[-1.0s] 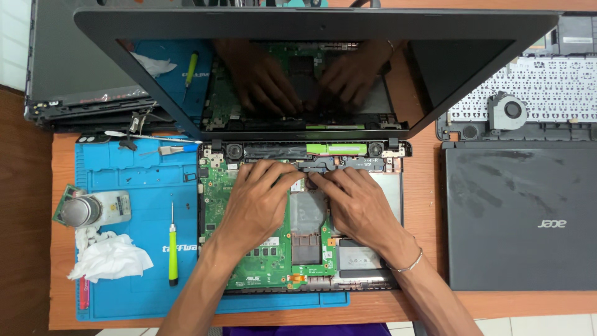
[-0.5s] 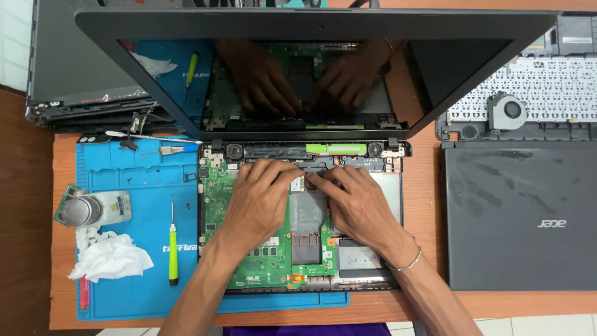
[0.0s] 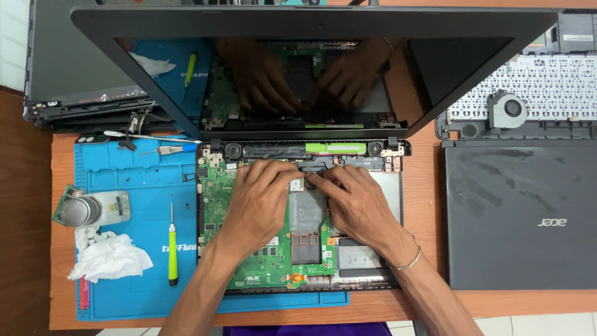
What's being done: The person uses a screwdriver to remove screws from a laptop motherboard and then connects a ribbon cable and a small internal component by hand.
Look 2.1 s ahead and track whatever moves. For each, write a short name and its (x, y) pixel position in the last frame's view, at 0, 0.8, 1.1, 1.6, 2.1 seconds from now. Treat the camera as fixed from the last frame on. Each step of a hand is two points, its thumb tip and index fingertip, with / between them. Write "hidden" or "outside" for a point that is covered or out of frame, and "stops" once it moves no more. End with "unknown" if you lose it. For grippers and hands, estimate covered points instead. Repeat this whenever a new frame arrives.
left hand: (283, 189)/(298, 175) (283, 191)/(299, 176) (283, 192)/(299, 176) (283, 196)/(298, 177) (284, 197)/(287, 186)

